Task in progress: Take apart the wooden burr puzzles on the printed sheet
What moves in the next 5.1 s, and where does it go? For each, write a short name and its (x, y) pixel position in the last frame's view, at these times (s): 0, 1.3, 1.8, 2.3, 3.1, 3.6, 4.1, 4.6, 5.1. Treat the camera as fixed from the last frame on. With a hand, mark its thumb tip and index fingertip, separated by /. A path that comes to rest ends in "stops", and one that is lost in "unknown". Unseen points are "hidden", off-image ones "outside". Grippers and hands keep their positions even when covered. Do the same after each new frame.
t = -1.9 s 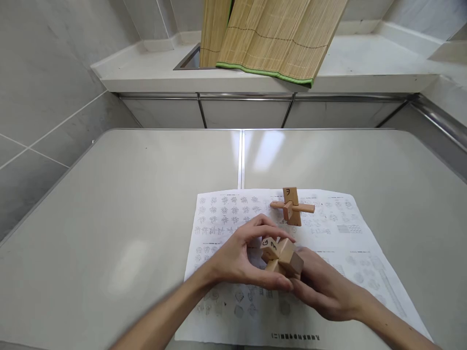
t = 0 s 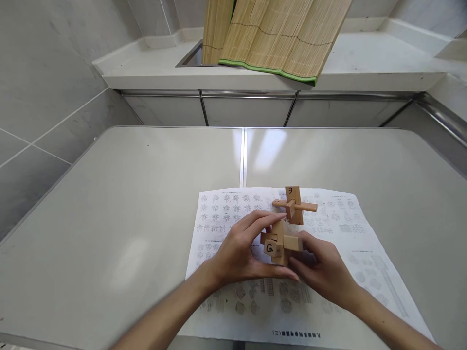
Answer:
light wooden notched bar marked 3: (273, 250) (244, 232) (243, 220) (241, 215) (248, 229) (263, 229) (261, 236) (259, 238) (262, 244)
light wooden notched bar: (291, 243) (280, 253) (270, 253) (271, 250) (274, 245) stops
light wooden notched bar: (278, 238) (263, 225) (255, 217) (251, 212) (262, 227) (255, 237) (247, 225) (241, 222) (253, 237)
left hand: (300, 285)/(290, 218) (281, 253)/(268, 203) (271, 222)/(264, 199) (268, 214)/(258, 199) (279, 251)/(272, 208) (269, 258)/(271, 228) (260, 247)/(262, 213) (249, 244)/(256, 210) (260, 266)/(275, 223)
right hand: (286, 254)/(286, 254) (279, 269)/(273, 231) (272, 265)/(263, 238) (272, 262)/(265, 236) (275, 256)/(268, 229) stops

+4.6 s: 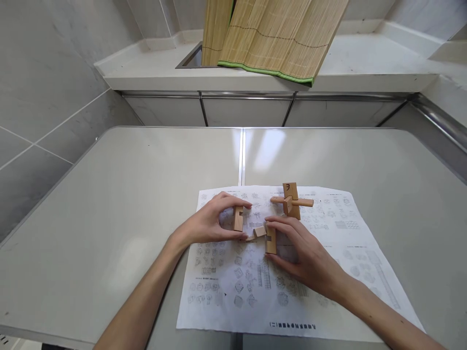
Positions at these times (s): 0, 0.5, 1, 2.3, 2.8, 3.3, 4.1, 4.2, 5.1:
light wooden notched bar marked 3: (256, 234) (259, 240) (262, 240) (259, 236) (239, 209) hidden hidden hidden (202, 206)
light wooden notched bar: (271, 239) (270, 239) (273, 237) (269, 235) (247, 207) (216, 198) hidden hidden (208, 194)
light wooden notched bar: (239, 219) (250, 233) (253, 235) (249, 235) (231, 214) hidden hidden hidden (195, 212)
brown slotted wooden slat marked 3: (291, 201) (291, 201) (291, 201) (291, 201) (291, 201) (291, 201) (291, 194) (291, 193) (284, 242)
brown slotted wooden slat: (287, 205) (287, 205) (287, 205) (287, 205) (287, 205) (287, 205) (287, 206) (288, 206) (294, 235)
brown slotted wooden slat: (298, 202) (298, 202) (298, 202) (298, 202) (298, 202) (298, 202) (298, 198) (298, 197) (274, 230)
left hand: (247, 239)/(254, 207) (257, 260)/(272, 219) (268, 264)/(278, 221) (273, 257)/(276, 221) (251, 219)/(252, 196) (221, 198)/(220, 194) (224, 194)/(224, 187) (228, 195)/(228, 188) (287, 285)/(282, 205)
right hand: (272, 251)/(265, 225) (272, 251)/(265, 225) (273, 248)/(267, 224) (274, 248)/(265, 224) (276, 246)/(267, 223) (280, 238)/(269, 227) (302, 215)/(287, 195) (303, 214)/(287, 195) (300, 243)/(310, 261)

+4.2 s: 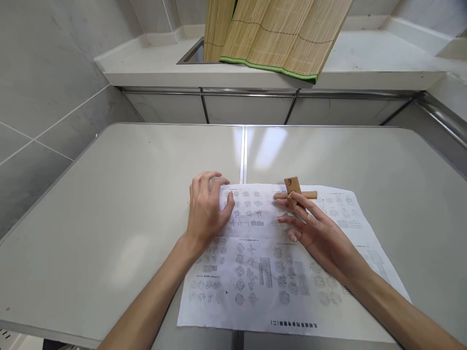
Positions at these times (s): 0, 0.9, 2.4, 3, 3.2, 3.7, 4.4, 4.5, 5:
brown slotted wooden slat marked 3: (293, 192) (286, 240) (276, 239) (280, 243) (283, 241) (287, 239) (304, 247) (302, 245) (299, 247)
brown slotted wooden slat: (290, 204) (296, 233) (282, 236) (284, 241) (286, 236) (282, 237) (295, 234) (293, 233) (288, 232)
brown slotted wooden slat: (301, 195) (276, 229) (266, 236) (268, 239) (270, 240) (292, 231) (288, 245) (287, 244) (294, 230)
left hand: (229, 193)/(230, 185) (289, 283)/(285, 204) (279, 257)/(284, 212) (284, 266)/(286, 215) (289, 270)/(286, 212) (301, 282)/(289, 208) (293, 287)/(284, 216) (292, 289)/(281, 217) (315, 318)/(287, 209)
right hand: (306, 213)/(289, 193) (302, 242)/(312, 260) (288, 235)/(280, 226) (291, 236)/(284, 228) (294, 236)/(285, 227) (293, 234)/(281, 235) (299, 237)/(285, 245) (297, 236)/(280, 241) (291, 227)/(282, 231)

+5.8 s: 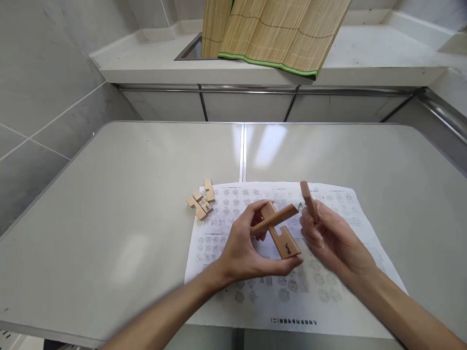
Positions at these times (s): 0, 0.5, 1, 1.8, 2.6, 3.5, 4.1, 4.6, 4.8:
brown slotted wooden slat marked 3: (281, 233) (278, 230) (283, 236) (289, 251) (273, 248) (261, 233) (278, 244) (279, 242) (253, 220)
brown slotted wooden slat: (309, 202) (298, 216) (275, 208) stops
brown slotted wooden slat: (274, 220) (272, 217) (277, 223) (286, 221) (290, 223) (287, 232) (306, 246) (317, 245) (331, 224)
left hand: (303, 267)/(277, 208) (301, 267)/(280, 208) (306, 274)/(281, 215) (309, 293)/(292, 219) (293, 246)/(288, 215) (280, 222)/(283, 208) (292, 240)/(304, 217) (284, 232)/(304, 216) (260, 209)/(282, 221)
right hand: (314, 206)/(305, 208) (291, 218)/(294, 216) (296, 215)/(291, 211) (296, 222)/(294, 222) (295, 230)/(295, 230) (284, 255)/(269, 230) (314, 237)/(274, 221) (312, 231)/(291, 244) (327, 218)/(303, 222)

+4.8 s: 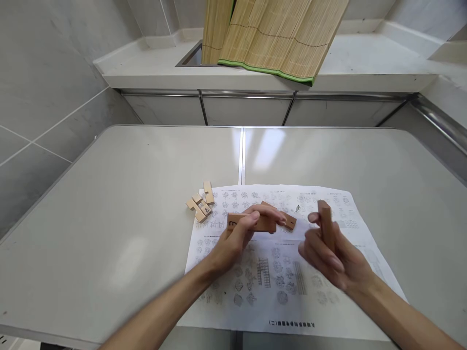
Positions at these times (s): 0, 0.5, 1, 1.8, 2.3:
brown slotted wooden slat marked 3: (251, 223) (259, 210) (277, 243) (276, 251) (244, 250)
brown slotted wooden slat: (281, 217) (281, 217) (281, 217) (283, 238) (247, 239)
brown slotted wooden slat: (327, 227) (299, 204) (288, 209) (284, 223) (244, 220)
left hand: (258, 211)/(280, 223) (262, 212)/(263, 217) (285, 248)/(277, 244) (290, 267)/(290, 219) (256, 252)/(245, 220)
right hand: (323, 220)/(301, 224) (299, 209)/(293, 201) (297, 211)/(289, 202) (293, 217)/(282, 202) (292, 217)/(286, 203)

